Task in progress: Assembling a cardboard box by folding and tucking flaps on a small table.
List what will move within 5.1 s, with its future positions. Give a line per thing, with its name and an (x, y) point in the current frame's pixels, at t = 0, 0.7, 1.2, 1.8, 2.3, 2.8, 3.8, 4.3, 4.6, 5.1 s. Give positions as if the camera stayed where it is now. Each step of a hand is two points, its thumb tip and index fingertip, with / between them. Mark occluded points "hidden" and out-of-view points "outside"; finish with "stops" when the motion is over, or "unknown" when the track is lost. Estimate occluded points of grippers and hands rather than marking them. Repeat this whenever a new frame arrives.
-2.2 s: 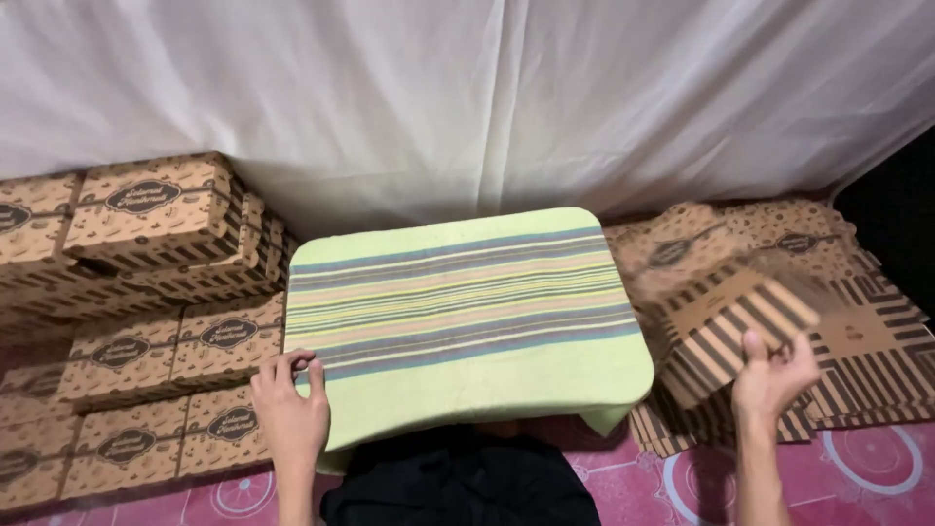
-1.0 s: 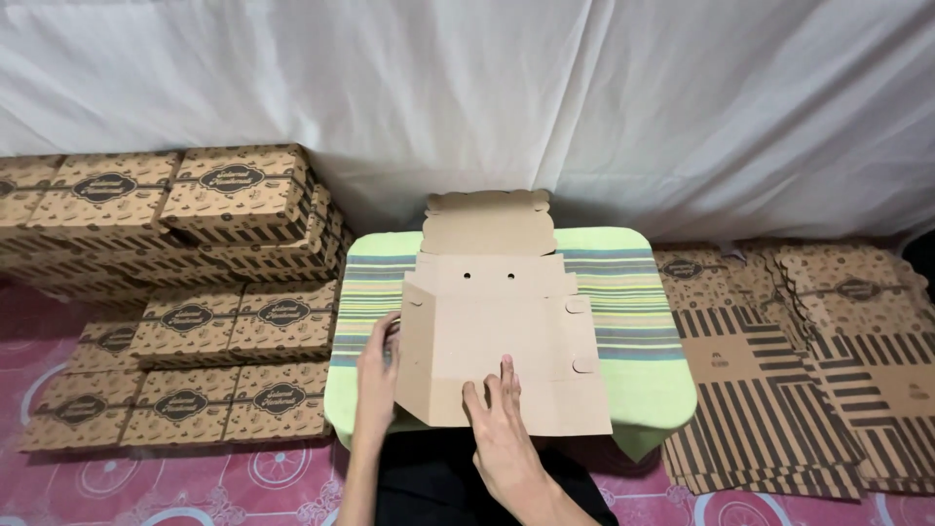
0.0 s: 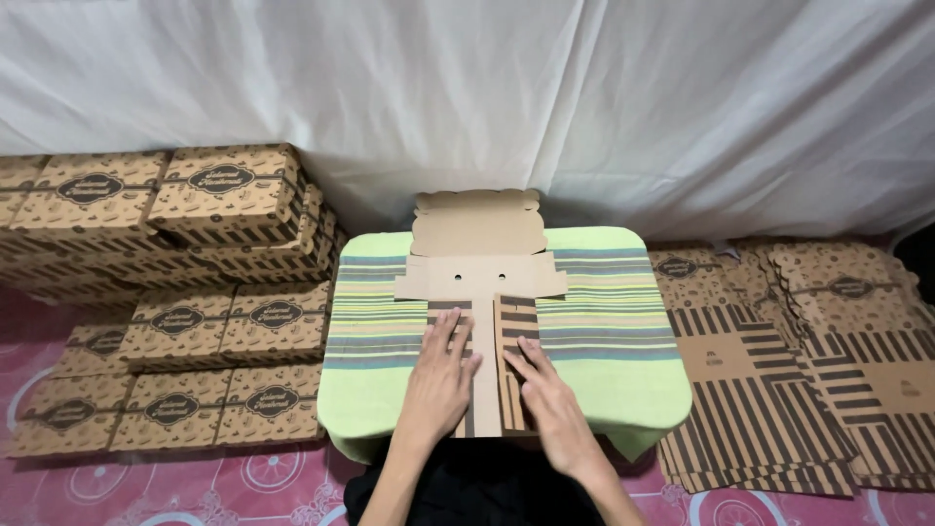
left hand: (478, 357)/(466, 319) (504, 367)/(501, 321) (502, 367)/(493, 317) (503, 378)/(476, 328) (493, 371)/(469, 323) (491, 349)/(462, 306) (496, 331)/(467, 292) (470, 327)/(483, 303) (423, 381)/(445, 344) (402, 395)/(409, 341)
right hand: (523, 382)/(504, 353) (524, 367)/(524, 317) (512, 386)/(523, 335) (515, 386)/(528, 335) (509, 348)/(524, 301) (511, 350)/(521, 303) (506, 332)/(508, 292) (493, 397)/(486, 347) (539, 386)/(540, 346) (551, 436)/(556, 340)

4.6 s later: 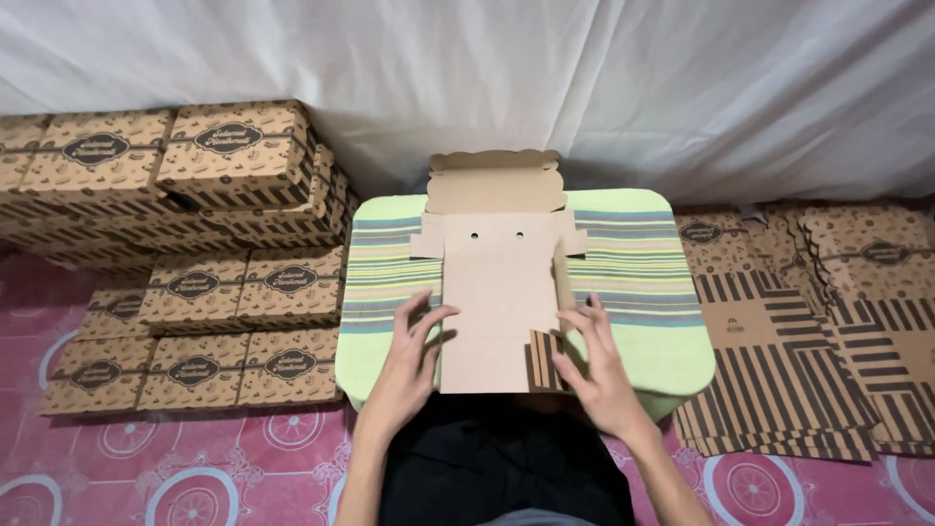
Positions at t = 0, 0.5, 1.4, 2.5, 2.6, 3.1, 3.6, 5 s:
brown striped cardboard box: (498, 273) (499, 277) (500, 268) (502, 254) stops
left hand: (435, 349)/(457, 312) (413, 363)/(421, 309) (451, 357)/(427, 304) (444, 310)/(436, 269) (447, 311)/(436, 270) (422, 298)/(426, 272) (433, 309)/(422, 272) (437, 309)/(417, 280)
right hand: (553, 355)/(555, 315) (564, 406)/(572, 309) (559, 378)/(579, 301) (583, 321)/(583, 303) (579, 323)/(584, 299) (466, 362)/(438, 323) (463, 337)/(443, 303) (470, 351)/(439, 312)

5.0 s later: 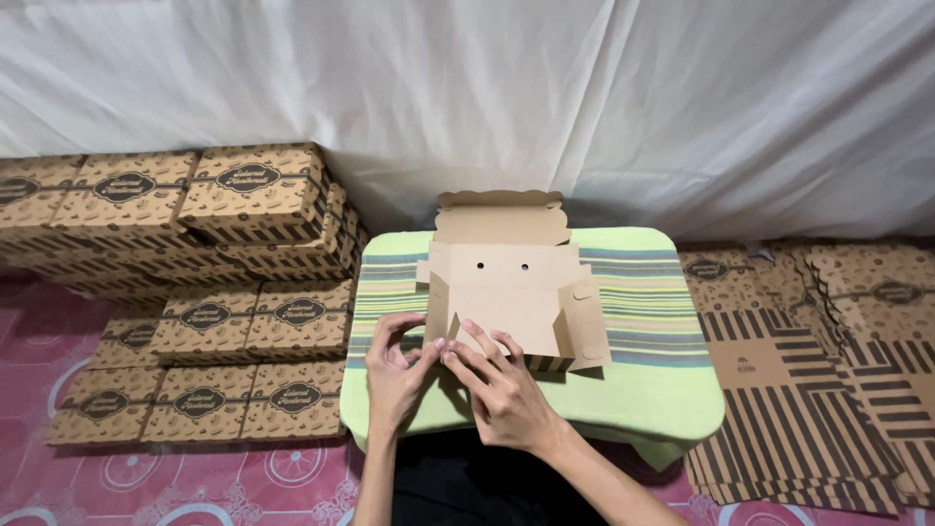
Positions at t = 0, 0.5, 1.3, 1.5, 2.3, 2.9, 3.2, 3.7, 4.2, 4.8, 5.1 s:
left hand: (443, 346)/(424, 317) (435, 343)/(423, 319) (450, 347)/(446, 324) (448, 347)/(442, 330) (445, 352)/(443, 345) (451, 347)/(449, 351) (452, 346)/(448, 349) (453, 345)/(453, 344) (580, 370)/(568, 345) (575, 362)/(575, 341) (576, 362)/(576, 345)
right hand: (476, 389)/(445, 350) (476, 390)/(443, 352) (490, 381)/(484, 351) (470, 345)/(472, 342) (464, 345)/(463, 356) (511, 330)/(506, 328) (615, 344)/(616, 332) (589, 349)/(599, 317) (578, 364)/(581, 331) stops

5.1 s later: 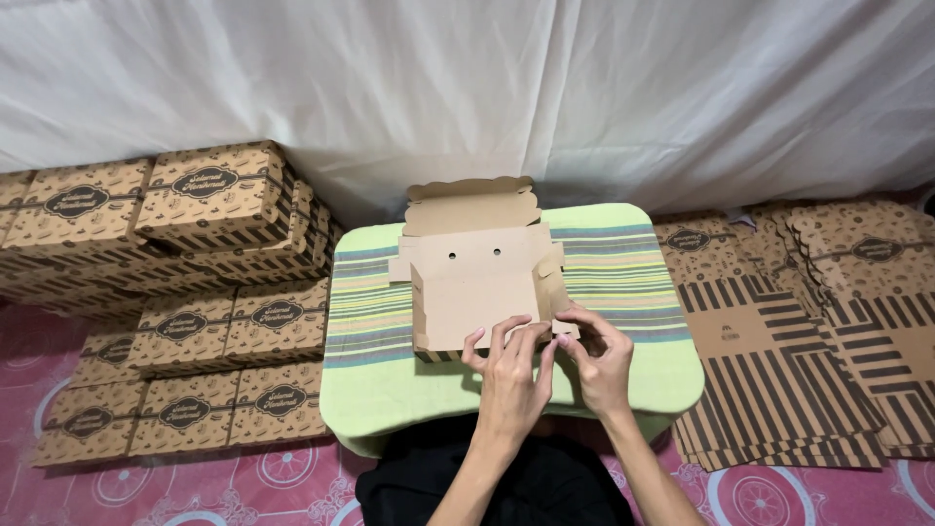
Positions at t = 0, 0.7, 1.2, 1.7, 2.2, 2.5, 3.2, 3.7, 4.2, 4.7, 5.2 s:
left hand: (551, 345)/(550, 328) (550, 347)/(550, 329) (550, 349)/(553, 331) (560, 353)/(558, 333) (542, 323)/(542, 330) stops
right hand: (557, 343)/(559, 317) (557, 338)/(560, 321) (556, 338)/(559, 322) (560, 339)/(561, 322) (555, 331)/(560, 318) (557, 330)/(559, 313) (546, 336)/(544, 316) (545, 335)/(545, 317) (546, 336)/(548, 317) (548, 321)/(568, 332) (551, 315)/(563, 322)

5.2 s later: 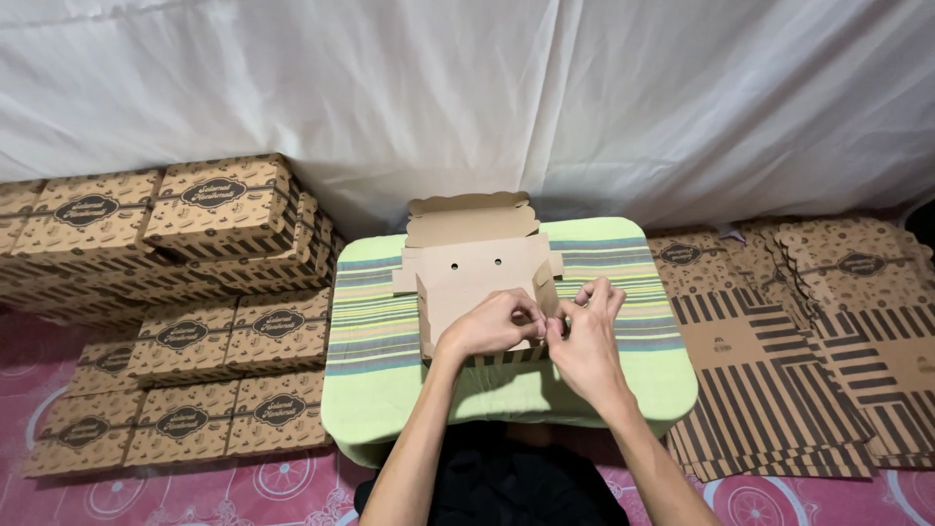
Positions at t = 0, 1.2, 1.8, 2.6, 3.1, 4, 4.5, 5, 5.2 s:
left hand: (539, 330)/(536, 336) (475, 283)/(476, 272) (421, 291)/(402, 271) (423, 319)/(408, 265) (423, 299)/(419, 269) (429, 303)/(390, 268) (424, 302)/(386, 267) (415, 303)/(384, 269) (422, 304)/(396, 271)
right hand: (550, 325)/(562, 332) (546, 320)/(553, 322) (537, 316)/(557, 269) (547, 336)/(547, 258) (538, 317)/(539, 259) (451, 298)/(425, 277) (436, 302)/(427, 304) stops

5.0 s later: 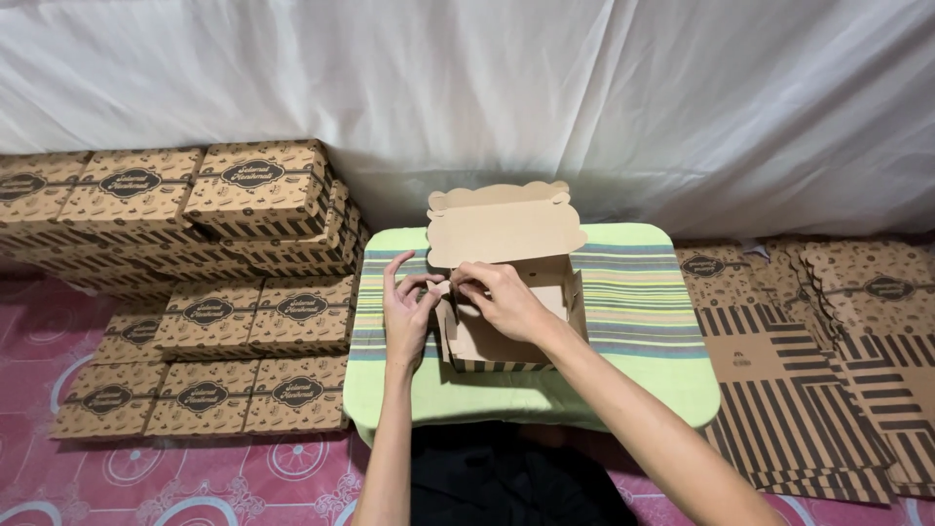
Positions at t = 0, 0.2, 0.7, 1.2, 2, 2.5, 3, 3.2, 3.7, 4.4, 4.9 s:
left hand: (441, 289)/(412, 253) (448, 290)/(424, 256) (448, 288)/(422, 253) (447, 293)/(421, 253) (453, 299)/(423, 253) (450, 295)/(423, 256) (452, 295)/(423, 255) (453, 295)/(423, 254) (459, 291)/(423, 247) (459, 303)/(426, 249) (458, 304)/(426, 250)

